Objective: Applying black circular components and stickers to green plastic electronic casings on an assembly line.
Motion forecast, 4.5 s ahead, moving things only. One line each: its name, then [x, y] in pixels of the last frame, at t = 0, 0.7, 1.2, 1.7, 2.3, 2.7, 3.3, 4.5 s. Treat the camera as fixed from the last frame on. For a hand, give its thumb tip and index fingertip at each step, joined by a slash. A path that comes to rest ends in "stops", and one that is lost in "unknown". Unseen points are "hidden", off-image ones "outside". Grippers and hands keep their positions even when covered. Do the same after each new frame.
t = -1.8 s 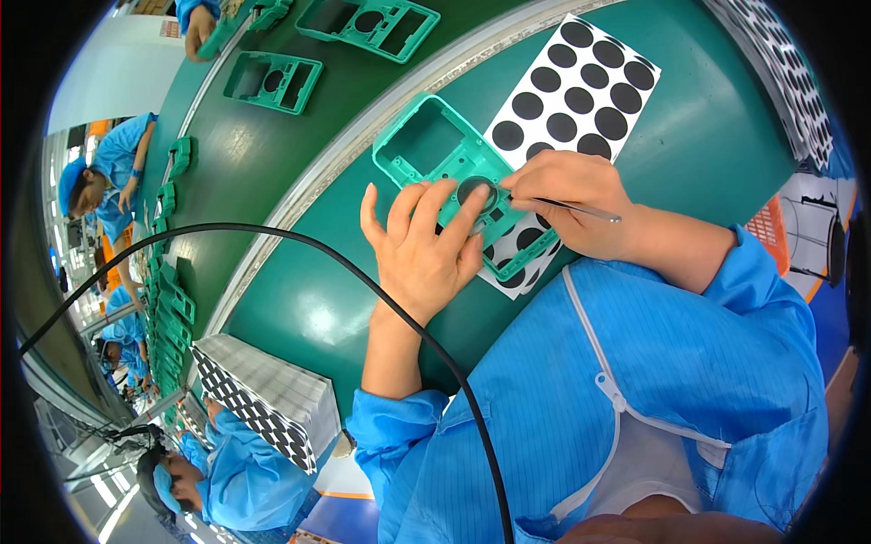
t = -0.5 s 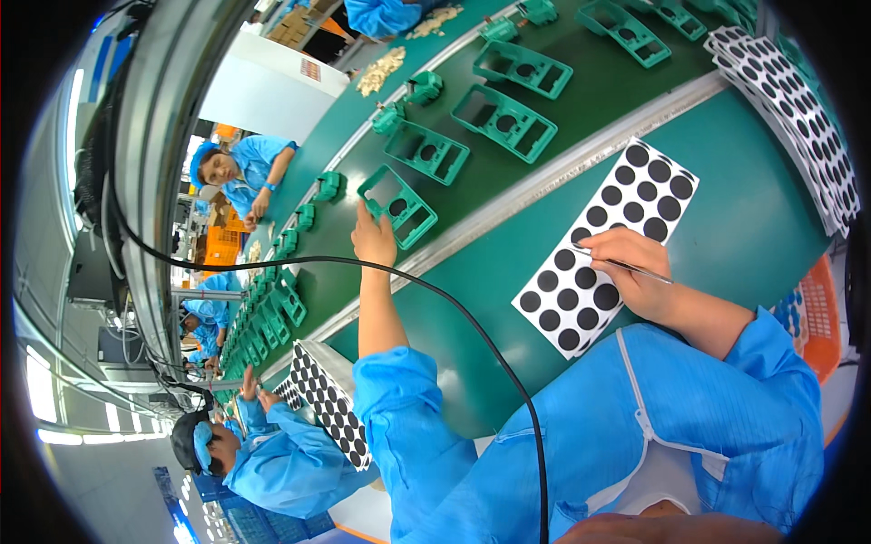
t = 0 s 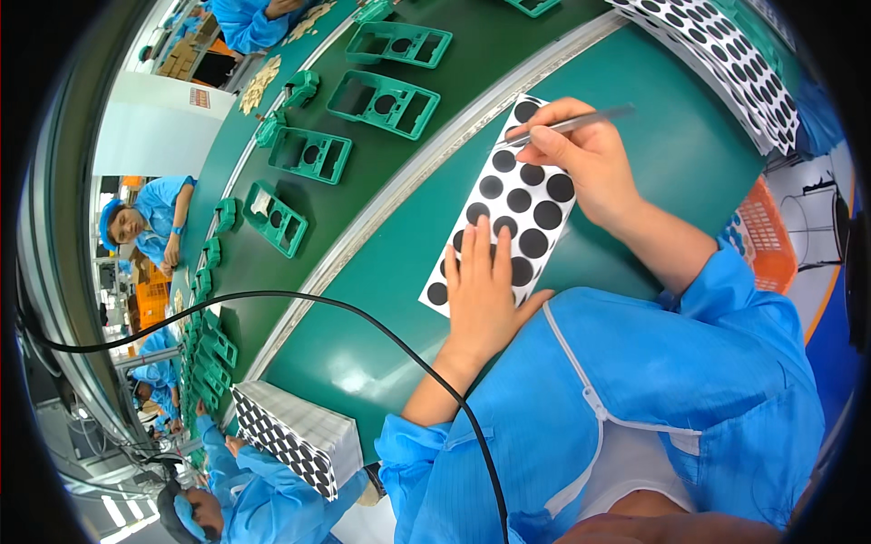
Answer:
metal tweezers: [574, 122] [558, 186] [537, 225] [538, 230] [539, 231] [538, 230] [561, 178] [549, 162]
thin black ring sticker: hidden hidden hidden hidden hidden [505, 286] [520, 234] [511, 218]
left hand: [541, 292]/[503, 229] [516, 308]/[497, 261] [521, 323]/[510, 283] [519, 321]/[509, 283] [515, 320]/[506, 284] [509, 316]/[476, 278] [511, 311]/[469, 280] [420, 308]/[397, 294]
right hand: [534, 132]/[528, 129] [537, 219]/[541, 215] [519, 252]/[521, 250] [522, 260]/[524, 259] [519, 259]/[521, 259] [518, 257]/[521, 257] [546, 188]/[551, 184] [534, 173]/[540, 173]

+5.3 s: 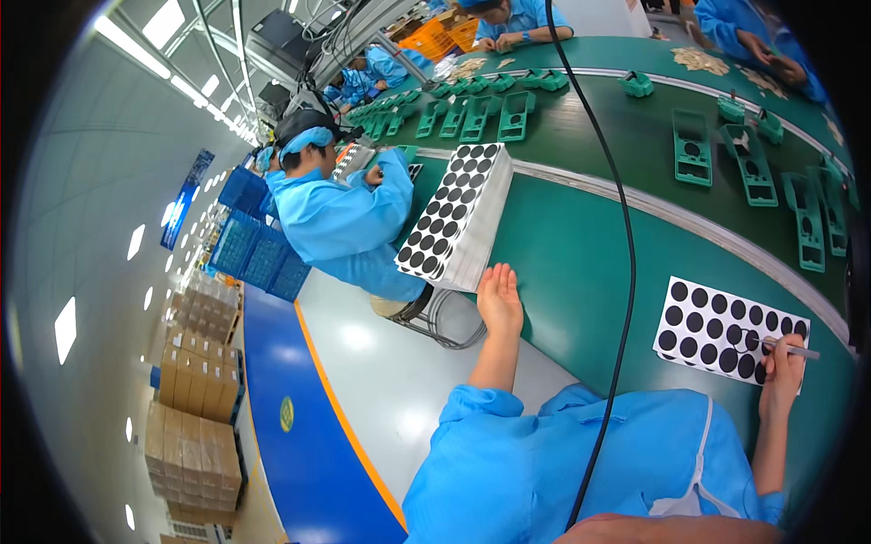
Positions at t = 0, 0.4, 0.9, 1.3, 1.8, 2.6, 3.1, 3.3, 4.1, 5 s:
metal tweezers: [789, 348] [793, 357] [792, 357] [790, 349] [786, 352] [784, 351] [784, 352] [784, 352] [785, 352] [775, 317]
left hand: [496, 274]/[495, 266] [580, 300]/[574, 267] [575, 296]/[572, 262] [613, 352]/[633, 293] [656, 346]/[678, 293] [650, 297]/[657, 277] [651, 310]/[667, 285] [654, 307]/[666, 283] [664, 285]/[666, 286] [697, 277]/[696, 275]
right hand: [782, 339]/[781, 344] [788, 348]/[785, 351] [786, 347]/[782, 349] [784, 343]/[781, 343] [775, 342]/[774, 344] [774, 341]/[772, 344] [775, 343]/[773, 345] [775, 343]/[773, 345] [775, 344]/[774, 345] [757, 315]/[758, 315]

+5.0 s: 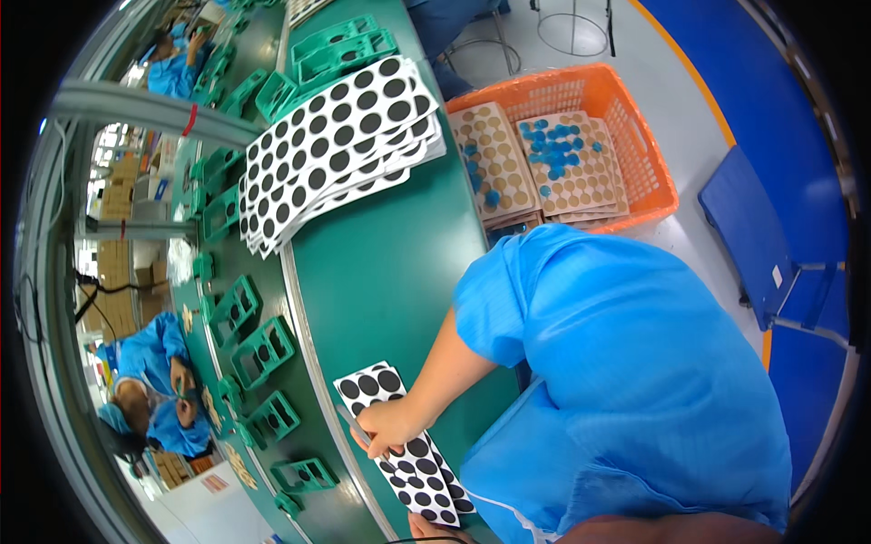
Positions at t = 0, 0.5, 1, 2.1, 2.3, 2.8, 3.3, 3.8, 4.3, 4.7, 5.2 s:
metal tweezers: [359, 430] [360, 434] [385, 406] [381, 367] [379, 373] [378, 378] [381, 434] [416, 470] stops
green plastic casing: hidden hidden hidden outside outside [395, 539] [426, 503] [428, 495] stops
thin black ring sticker: hidden hidden hidden [412, 397] [409, 402] [398, 413] [399, 469] [430, 503] stops
left hand: [399, 488]/[398, 477] [395, 498]/[397, 482] [425, 501]/[421, 499] outside outside [428, 536]/outside [467, 502]/[431, 511] [454, 499]/[426, 508] stops
right hand: [375, 457]/[374, 450] [376, 459]/[374, 450] [390, 430]/[391, 423] [378, 374]/[379, 371] [376, 379]/[378, 375] [372, 385]/[369, 385] [380, 442]/[381, 441] [417, 482]/[418, 480] stops

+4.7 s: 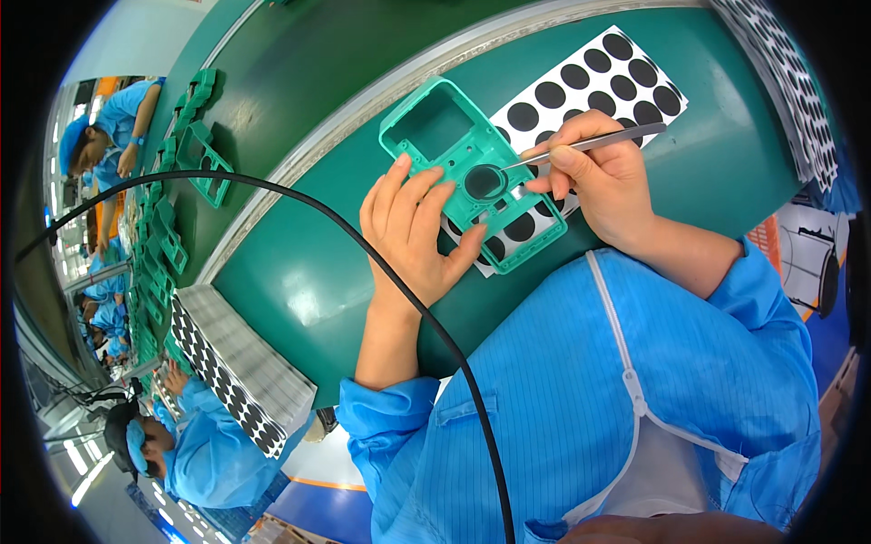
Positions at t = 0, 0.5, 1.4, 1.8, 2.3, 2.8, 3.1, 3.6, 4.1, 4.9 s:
metal tweezers: [588, 144] [576, 147] [575, 143] [576, 145] [574, 154] [574, 160] [574, 191] [582, 206] [582, 204] [574, 215]
green plastic casing: [474, 175] [470, 178] [484, 170] [486, 170] [488, 168] [485, 171] [479, 175] [466, 185] [462, 190] [459, 189]
thin black ring sticker: [485, 182] [479, 185] [495, 178] [496, 177] [494, 177] [492, 181] [488, 184] [475, 192] stops
left hand: [471, 224]/[451, 188] [469, 221]/[450, 185] [470, 226]/[477, 202] [474, 226]/[481, 204] [473, 220]/[491, 195] [474, 220]/[494, 191] [476, 220]/[495, 191] [475, 220]/[495, 190] [475, 220]/[496, 191] [476, 216]/[479, 172]
right hand: [555, 147]/[552, 147] [540, 153]/[537, 156] [536, 151]/[536, 155] [532, 158]/[532, 159] [529, 164]/[529, 170] [530, 171]/[520, 165] [532, 186]/[527, 177] [539, 201]/[532, 192] [540, 194]/[528, 188] [535, 200]/[528, 195]

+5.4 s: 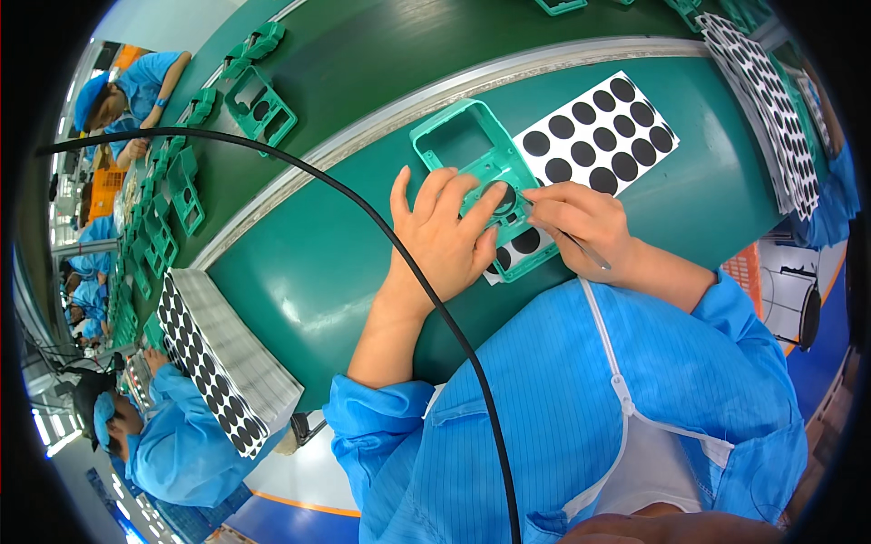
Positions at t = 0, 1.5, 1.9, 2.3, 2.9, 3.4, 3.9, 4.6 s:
metal tweezers: [572, 237] [566, 235] [615, 194] [620, 120] [609, 141] [613, 139] [628, 109] [647, 117]
green plastic casing: [489, 190] [486, 188] [384, 50] [404, 4] stops
thin black ring sticker: [498, 197] [496, 195] [382, 48] [405, 3] stops
thin black ring sticker: hidden hidden hidden [572, 202] [572, 202] [572, 202] [563, 153] hidden
left hand: [487, 228]/[500, 192] [467, 212]/[456, 178] [355, 59]/[347, 51] [511, 205]/[508, 162] [560, 249]/[568, 203] [559, 246]/[566, 199] [547, 223]/[503, 154] [199, 219]/[184, 237]
right hand: [542, 220]/[536, 215] [542, 224]/[538, 219] [575, 185]/[581, 176] [595, 121]/[592, 123] [586, 164]/[592, 164] [593, 161]/[595, 162] [609, 111]/[616, 113] [655, 106]/[649, 106]

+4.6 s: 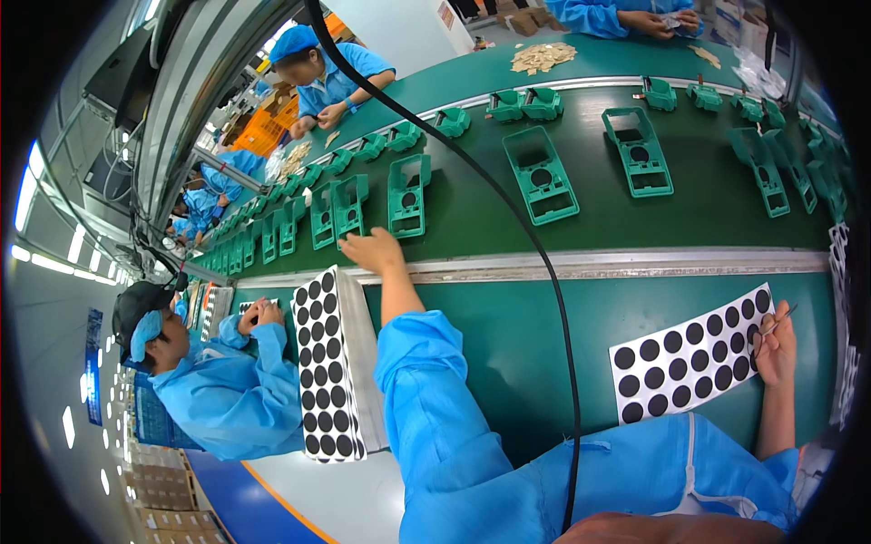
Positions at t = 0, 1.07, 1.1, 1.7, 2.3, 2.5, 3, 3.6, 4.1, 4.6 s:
metal tweezers: [773, 325] [763, 308] [765, 308] [735, 343] [727, 344] stops
green plastic casing: [350, 211] [589, 252] [610, 269] [676, 343] [668, 337] stops
left hand: [372, 229]/[348, 235] [597, 322]/[561, 276] [621, 343]/[586, 291] [643, 361]/[655, 319] [642, 368]/[650, 331] [639, 366]/[651, 331] [638, 368]/[652, 339] [637, 368]/[650, 355] stops
right hand: [782, 318]/[778, 316] [758, 305]/[757, 312] [757, 303]/[756, 310] [718, 339]/[718, 340] [711, 340]/[708, 341] [710, 342]/[709, 341] stops

